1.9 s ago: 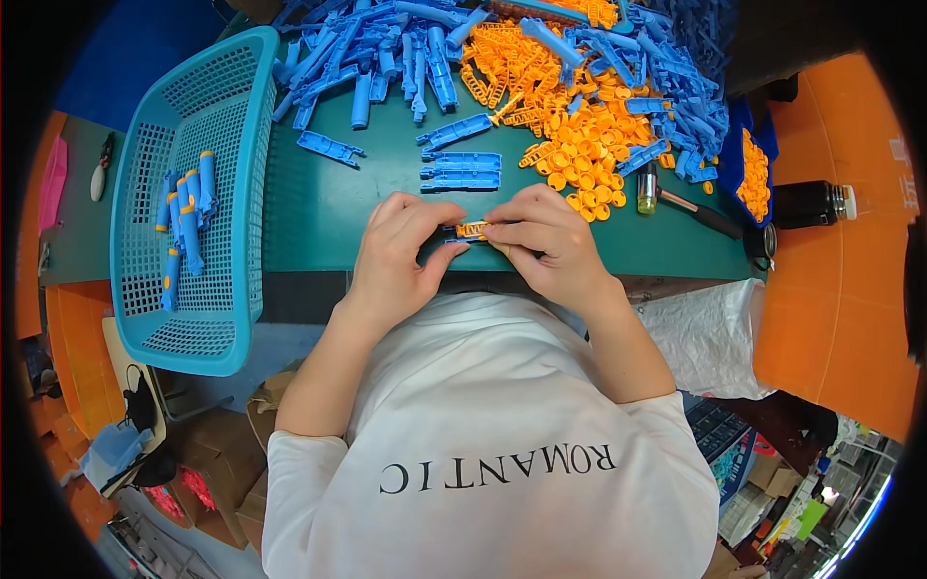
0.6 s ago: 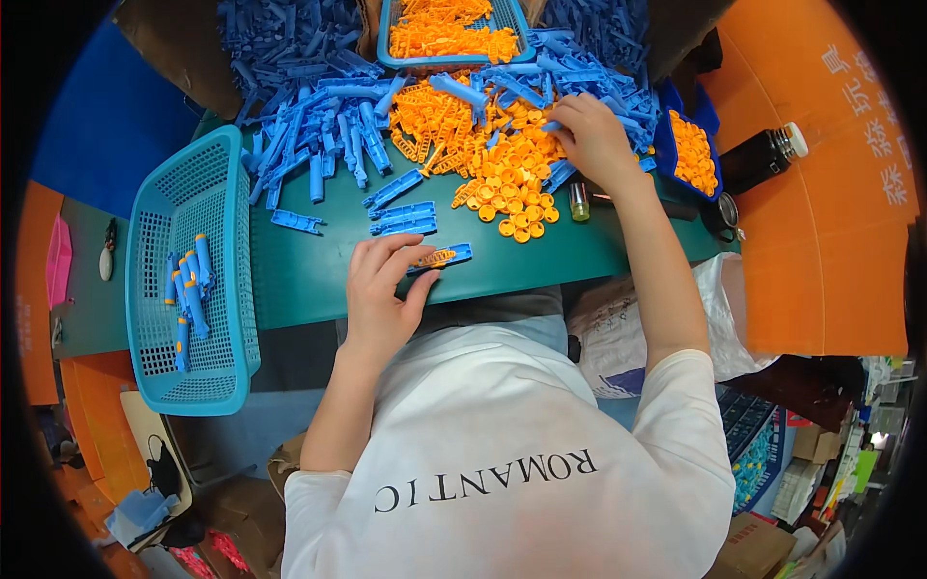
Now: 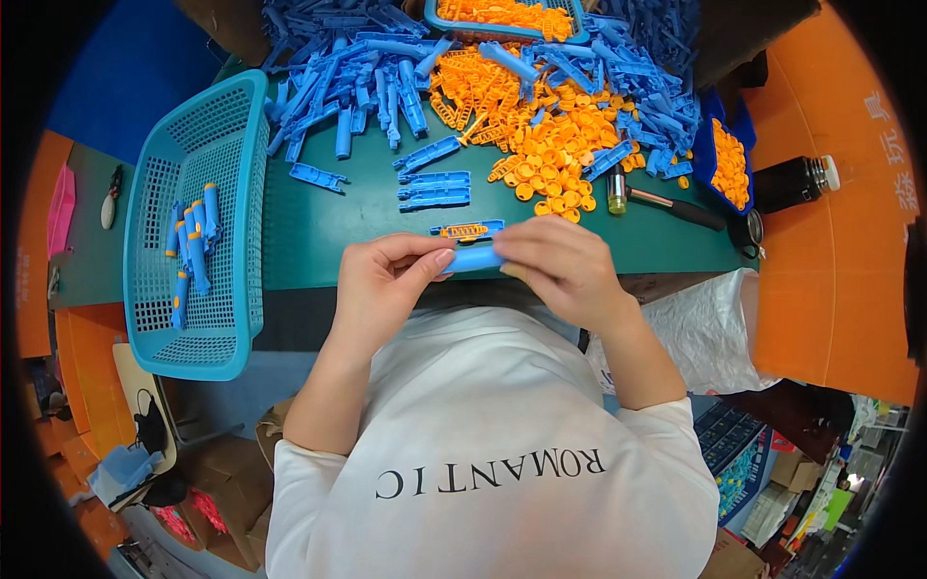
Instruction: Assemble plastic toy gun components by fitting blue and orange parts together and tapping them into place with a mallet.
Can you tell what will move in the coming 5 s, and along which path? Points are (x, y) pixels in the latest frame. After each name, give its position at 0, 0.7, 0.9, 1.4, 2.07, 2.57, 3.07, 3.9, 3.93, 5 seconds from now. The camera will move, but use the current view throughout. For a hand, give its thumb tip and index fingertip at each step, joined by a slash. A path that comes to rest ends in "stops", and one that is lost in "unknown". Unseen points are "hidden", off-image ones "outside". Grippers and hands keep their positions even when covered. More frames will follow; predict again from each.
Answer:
blue plastic shell half: (468, 230) (466, 241) (464, 241) (461, 242) (452, 245) (469, 262) (467, 257) (521, 378) (521, 381) (477, 276)
blue plastic shell cover: (472, 259) (464, 231) (462, 231) (462, 232) (452, 242) (470, 260) (469, 256) (524, 375) (524, 378) (480, 274)
left hand: (447, 251)/(451, 240) (443, 251)/(439, 202) (443, 249)/(439, 202) (443, 247)/(436, 216) (440, 248)/(438, 235) (459, 251)/(456, 253) (450, 239)/(448, 246) (475, 392)/(465, 371) (476, 395)/(467, 375) (463, 297)/(473, 265)
right hand: (507, 265)/(508, 241) (500, 243)/(496, 221) (497, 245)/(490, 224) (497, 242)/(492, 229) (469, 247)/(452, 223) (477, 267)/(467, 243) (467, 265)/(467, 236) (510, 394)/(496, 362) (509, 396)/(495, 366) (509, 280)/(515, 248)

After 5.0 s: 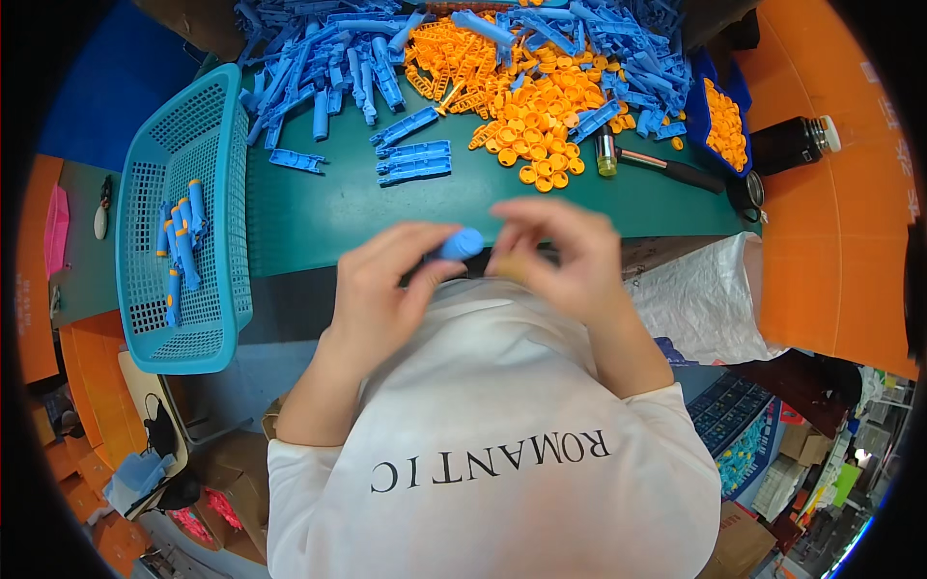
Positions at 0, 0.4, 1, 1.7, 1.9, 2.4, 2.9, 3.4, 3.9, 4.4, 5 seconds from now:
blue plastic shell half: (458, 246) (442, 218) (431, 209) (474, 56) stops
blue plastic shell cover: (461, 243) (442, 216) (431, 206) (474, 56) stops
blue plastic shell half: (414, 172) (414, 172) (414, 172) (442, 182) (450, 193) (437, 193) (423, 194) (432, 205) (426, 233) (436, 230) (447, 219)
orange plastic spring insert: hidden hidden hidden hidden hidden (428, 170) (440, 225) (458, 181) (434, 226) (439, 225) (442, 222)
blue plastic shell half: (414, 152) (414, 152) (414, 152) (443, 165) (450, 175) (437, 176) (422, 177) stops
left hand: (448, 270)/(455, 235) (449, 230)/(441, 207) (433, 223)/(433, 194) (429, 195)/(435, 164) (434, 205)/(444, 173) (421, 183)/(428, 146) (420, 238)/(421, 219) (408, 234)/(394, 218) (428, 242)/(410, 221) (427, 239)/(426, 223) (422, 237)/(422, 223)
right hand: (495, 249)/(498, 215) (505, 171)/(520, 151) (502, 170)/(507, 147) (502, 93)/(497, 71) (487, 113)/(486, 99) (430, 202)/(421, 176) (457, 231)/(447, 214) (481, 196)/(472, 183) (458, 232)/(447, 221) (459, 247)/(443, 228) (505, 217)/(492, 193)

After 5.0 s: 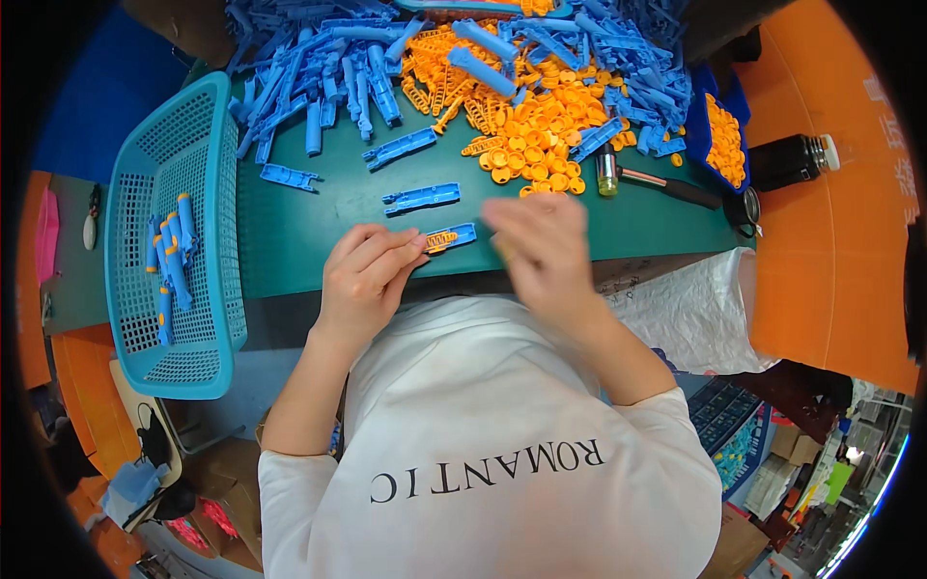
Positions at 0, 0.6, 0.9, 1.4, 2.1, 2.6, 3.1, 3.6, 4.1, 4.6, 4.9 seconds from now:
blue plastic shell half: (446, 237) (459, 227) (457, 226) (453, 230) (453, 230) (441, 239) (440, 238) (445, 236) (440, 255) (454, 267) (464, 288)
orange plastic spring insert: (440, 240) (450, 228) (450, 227) (447, 230) (447, 230) (448, 239) (448, 240) (447, 238) (447, 250) (448, 264) (462, 292)
blue plastic shell cover: (597, 138) (597, 138) (590, 142) (503, 200) (455, 212) (438, 231) (438, 230) (444, 228) (440, 252) (455, 263) (465, 284)
left hand: (420, 255)/(421, 242) (433, 240)/(441, 225) (435, 241)/(438, 229) (451, 243)/(445, 204) (424, 255)/(414, 200) (423, 245)/(414, 204) (422, 244)/(412, 208) (423, 246)/(430, 220) (428, 257)/(417, 246) (395, 252)/(404, 259) (408, 269)/(409, 269)
right hand: (505, 236)/(493, 213) (608, 119)/(604, 101) (602, 145)/(599, 124) (533, 208)/(533, 190) (500, 226)/(493, 201) (484, 239)/(465, 222) (479, 238)/(465, 221) (481, 236)/(461, 221) (457, 262)/(442, 237) (473, 282)/(480, 249) (481, 307)/(488, 269)

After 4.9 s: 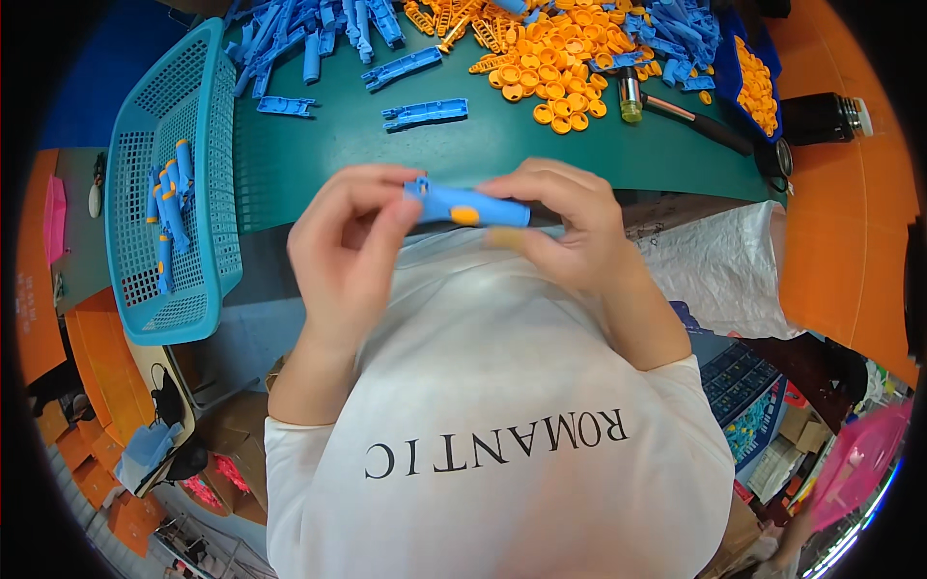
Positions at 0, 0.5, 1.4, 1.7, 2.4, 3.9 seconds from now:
blue plastic shell half: (468, 208) (517, 339) (525, 82) outside outside outside
blue plastic shell cover: (468, 203) (517, 337) (525, 82) outside outside outside
blue plastic shell half: (426, 113) (426, 113) (426, 113) (437, 129) (443, 136) (420, 154)
left hand: (403, 186)/(405, 188) (472, 349)/(469, 330) (423, 164)/(407, 110) (411, 141)/(410, 124) (431, 112)/(430, 101) (416, 165)/(409, 119)
right hand: (487, 230)/(493, 185) (503, 373)/(495, 337) (539, 106)/(546, 80) outside (477, 72)/(481, 62) (461, 151)/(438, 142)

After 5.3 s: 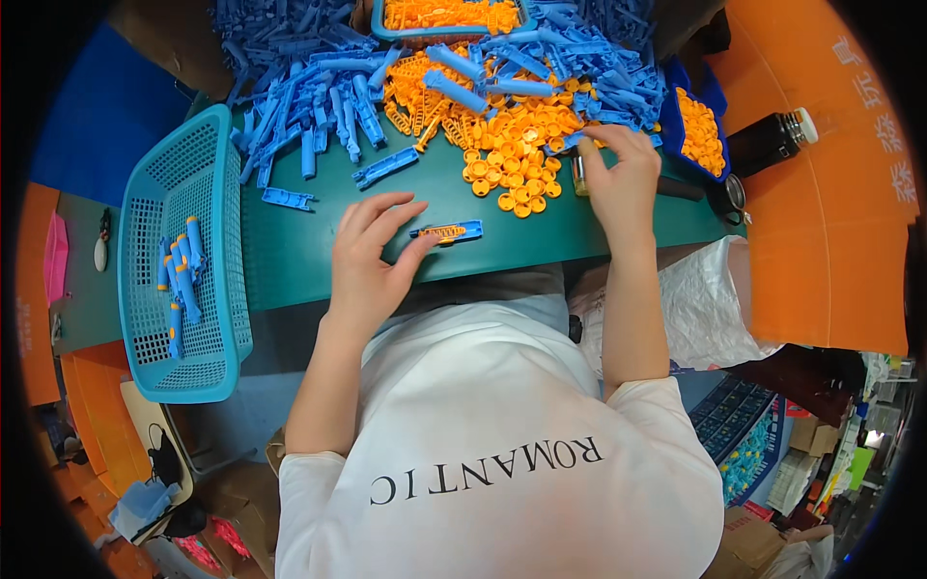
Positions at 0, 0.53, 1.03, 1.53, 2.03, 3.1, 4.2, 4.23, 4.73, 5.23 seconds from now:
blue plastic shell half: (520, 88) (513, 84) (521, 110) stops
blue plastic shell cover: (520, 88) (513, 84) (521, 110) stops
blue plastic shell half: (448, 233) (449, 231) (449, 233) (449, 234) (449, 234) (446, 241) (444, 240) (443, 240) (446, 264) (441, 265)
orange plastic spring insert: (443, 233) (443, 231) (443, 233) (445, 235) (445, 235) (448, 242) (447, 242) (447, 243) (469, 269) (433, 265)
blue plastic shell cover: hidden hidden (526, 58) (454, 188) (457, 210) (447, 232) (443, 230) (443, 230) (443, 257) (441, 257)
left hand: (433, 239)/(427, 207) (428, 259)/(425, 219) (430, 251)/(427, 222) (420, 234)/(397, 177) (439, 238)/(419, 194) (426, 251)/(417, 201) (418, 251)/(425, 238) (418, 251)/(425, 239) (428, 267)/(422, 256) (386, 255)/(394, 255)
right hand: (582, 144)/(584, 133) (538, 94)/(533, 78) (537, 75)/(541, 61) (495, 189)/(479, 174) (493, 218)/(489, 196) (478, 237)/(470, 222) (472, 236)/(469, 227) (472, 237)/(468, 227) (448, 274)/(443, 248) (462, 284)/(468, 247)

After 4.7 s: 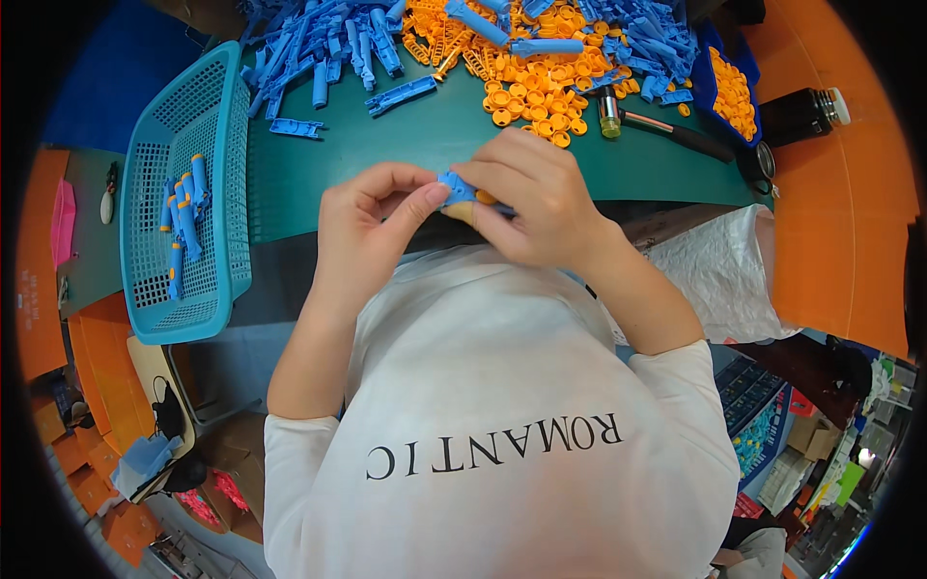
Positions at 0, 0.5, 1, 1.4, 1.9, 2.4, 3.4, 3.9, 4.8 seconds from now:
blue plastic shell half: (461, 191) (455, 190) (495, 271) (493, 339) (502, 338) (512, 298) (445, 118) stops
orange plastic spring insert: (485, 197) (446, 187) (466, 276) hidden hidden hidden hidden hidden hidden
blue plastic shell cover: (458, 185) (455, 183) (495, 265) (493, 333) (502, 334) (512, 290) (446, 116) stops
blue plastic shell half: (401, 96) (401, 96) (401, 96) (401, 96) (401, 96) (401, 96) (459, 169) (443, 165) (435, 177)
left hand: (441, 195)/(435, 184) (395, 178)/(404, 180) (462, 286)/(445, 277) (450, 350)/(446, 329) (447, 353)/(457, 327) (488, 303)/(488, 261) (428, 185)/(434, 164) (426, 177)/(427, 156) (436, 186)/(424, 149)
right hand: (462, 203)/(459, 174) (477, 214)/(485, 172) (495, 300)/(468, 259) (500, 366)/(475, 328) (492, 359)/(473, 324) (497, 313)/(504, 274) (465, 67)/(452, 56) (461, 171)/(451, 148) (461, 176)/(449, 163)

